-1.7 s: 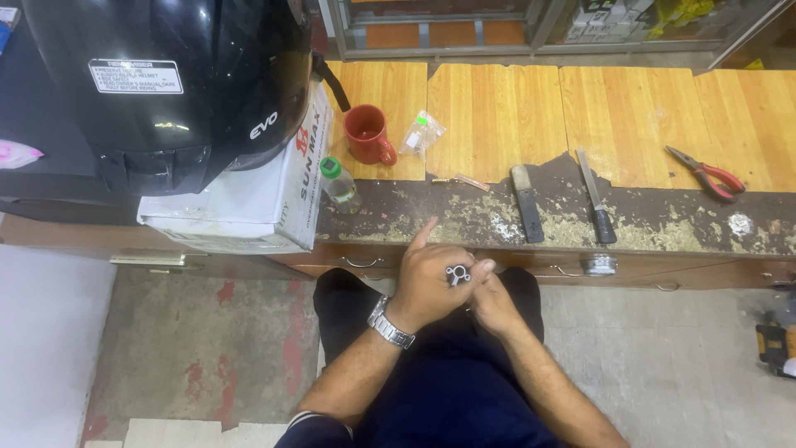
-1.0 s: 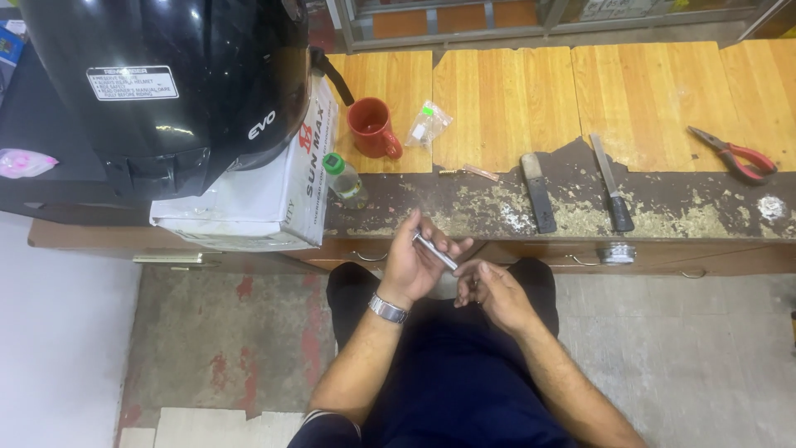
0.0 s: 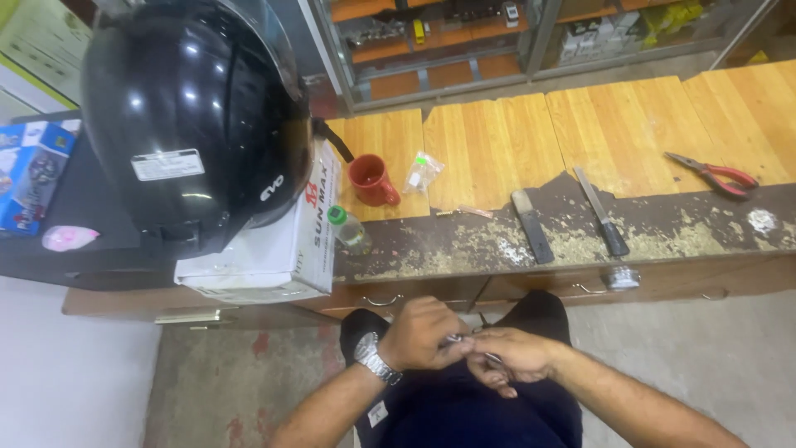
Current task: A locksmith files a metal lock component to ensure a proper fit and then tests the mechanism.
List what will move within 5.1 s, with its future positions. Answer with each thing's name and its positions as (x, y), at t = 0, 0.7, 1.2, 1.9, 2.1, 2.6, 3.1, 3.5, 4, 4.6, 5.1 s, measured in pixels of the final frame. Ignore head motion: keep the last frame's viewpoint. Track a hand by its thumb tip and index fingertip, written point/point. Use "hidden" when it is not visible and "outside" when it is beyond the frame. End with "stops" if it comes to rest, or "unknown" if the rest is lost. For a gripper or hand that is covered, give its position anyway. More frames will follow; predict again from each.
silver metal lock cylinder: (458, 339) (453, 323) (443, 305) (436, 292) (409, 241) (432, 241) (427, 242) (442, 262) (460, 289) (464, 302) (460, 308)
left hand: (472, 344)/(460, 338) (455, 301)/(454, 280) (476, 303)/(469, 330) (461, 281)/(456, 302) (435, 224)/(437, 244) (447, 231)/(453, 250) (444, 243)/(442, 258) (458, 264)/(450, 278) (467, 288)/(459, 298) (478, 308)/(466, 316) (489, 322)/(473, 319)
right hand: (463, 342)/(461, 362) (456, 330)/(457, 343) (471, 324)/(482, 354) (466, 307)/(460, 288) (486, 310)/(477, 309) (486, 330)/(479, 338) (478, 312)/(473, 315) (483, 283)/(479, 276) (471, 285)/(472, 279) (469, 305)/(467, 288) (462, 320)/(459, 297)

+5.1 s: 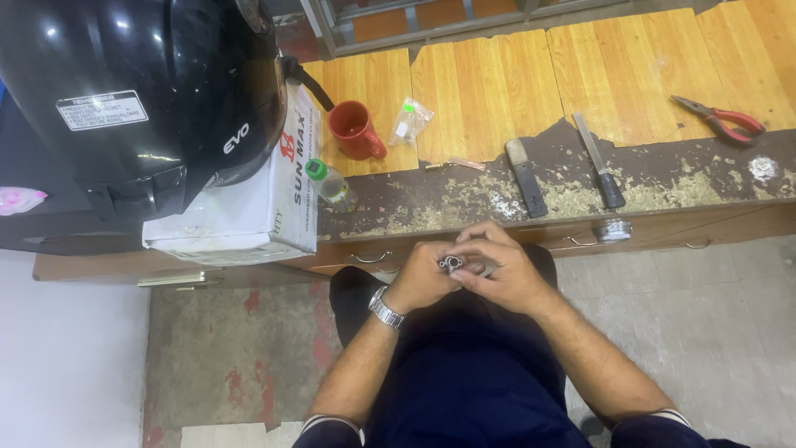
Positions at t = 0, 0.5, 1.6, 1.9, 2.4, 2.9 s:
silver metal lock cylinder: (450, 263) (450, 267) (449, 267) (449, 272) (442, 254) (468, 268)
left hand: (480, 276)/(463, 273) (480, 275)/(469, 267) (478, 272)/(462, 265) (481, 273)/(464, 267) (472, 242)/(455, 253) (487, 251)/(471, 260)
right hand: (452, 275)/(449, 251) (449, 278)/(448, 256) (449, 278)/(449, 254) (445, 279)/(444, 264) (480, 254)/(455, 222) (468, 281)/(486, 276)

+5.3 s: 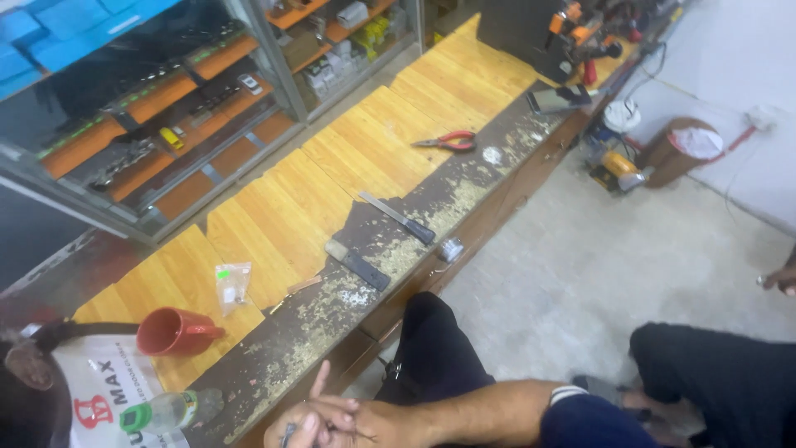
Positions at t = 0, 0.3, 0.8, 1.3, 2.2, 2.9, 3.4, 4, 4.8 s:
silver metal lock cylinder: (290, 434) (281, 434) (224, 372) (267, 353) (273, 361) (279, 362) (287, 362) (282, 357) (278, 357)
flat file with black handle: (398, 218) (398, 218) (398, 218) (398, 218) (395, 214) (289, 364) (269, 362) (270, 337) (309, 352)
left hand: (311, 417)/(339, 433) (271, 409)/(286, 438) (227, 344)/(244, 356) (272, 337)/(280, 337) (275, 342)/(284, 345) (277, 343)/(285, 356) (291, 341)/(291, 356) (284, 339)/(290, 351) (280, 342)/(286, 360)
right hand: (327, 439)/(302, 434) (321, 432)/(331, 447) (363, 402)/(372, 410) (358, 391)/(366, 398) (407, 230)/(415, 221) (318, 374)/(296, 366) (300, 376)/(279, 364) (301, 354)/(281, 342) (329, 356)/(309, 353)

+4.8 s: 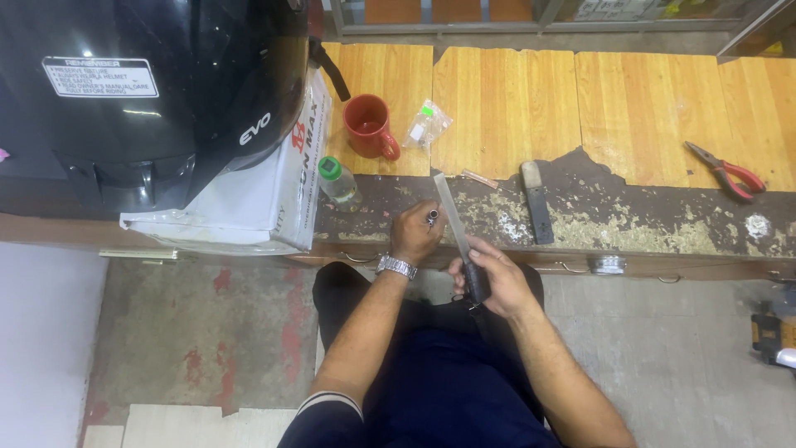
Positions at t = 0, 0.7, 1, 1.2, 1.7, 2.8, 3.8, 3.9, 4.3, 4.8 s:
silver metal lock cylinder: (432, 218) (432, 218) (431, 218) (431, 218) (432, 217) (428, 216) (424, 203) (423, 202) (422, 196) (430, 216)
flat file with black handle: (460, 238) (505, 238) (481, 245) (460, 242) (436, 222) (432, 219) (440, 238) (438, 227) (500, 243) (503, 259)
left hand: (443, 208)/(435, 225) (444, 203)/(433, 226) (442, 204)/(432, 226) (442, 207)/(433, 226) (436, 216)/(432, 223) (446, 211)/(434, 218) (438, 204)/(431, 222) (435, 208)/(432, 222) (440, 197)/(438, 212) (449, 215)/(449, 237)
right hand: (472, 255)/(460, 238) (526, 241)/(513, 271) (496, 246)/(471, 258) (466, 264)/(462, 244) (451, 248)/(443, 228) (443, 246)/(433, 218) (454, 269)/(443, 244) (450, 259)/(443, 235) (495, 252)/(492, 224) (501, 273)/(497, 244)

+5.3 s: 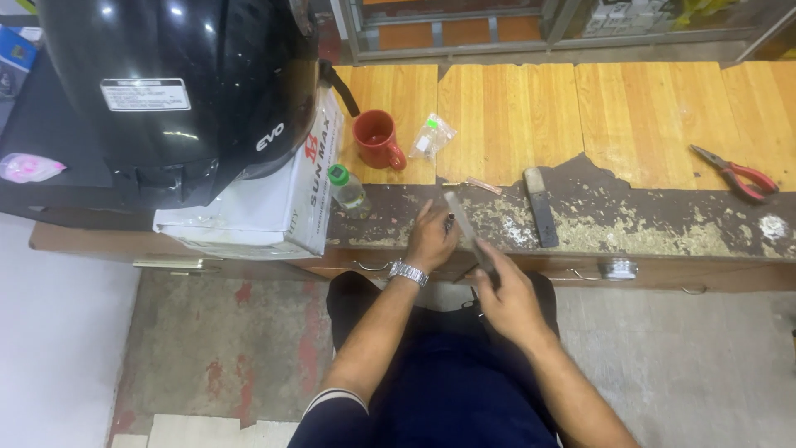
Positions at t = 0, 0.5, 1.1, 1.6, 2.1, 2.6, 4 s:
flat file with black handle: (473, 240) (459, 234) (466, 244) (467, 239) (444, 212) (466, 203) (471, 242)
right hand: (481, 273)/(478, 240) (467, 263)/(461, 242) (473, 274)/(466, 247) (478, 267)/(470, 246) (447, 232)/(442, 216) (474, 233)/(465, 207) (479, 272)/(470, 249)

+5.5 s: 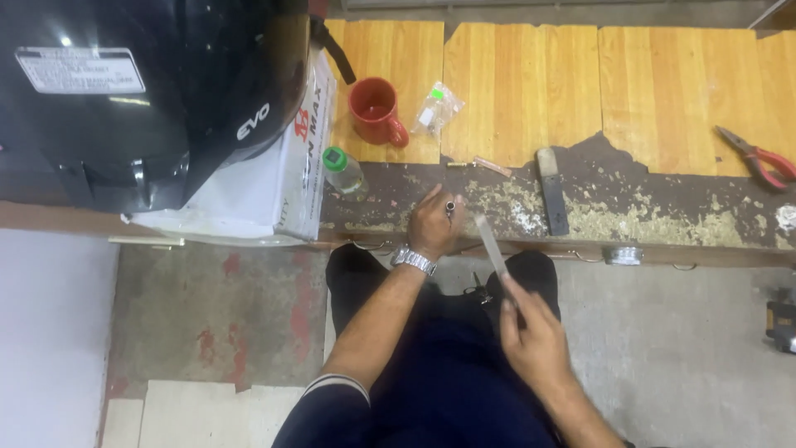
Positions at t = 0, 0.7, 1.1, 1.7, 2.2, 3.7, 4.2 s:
flat file with black handle: (501, 270) (488, 248) (488, 270) (480, 249) (482, 246) (451, 199) (456, 204)
right hand: (505, 304)/(498, 279) (492, 280)/(487, 255) (501, 303)/(490, 277) (493, 290)/(487, 256) (490, 281)/(485, 256) (458, 225)/(447, 199) (463, 227)/(454, 203)

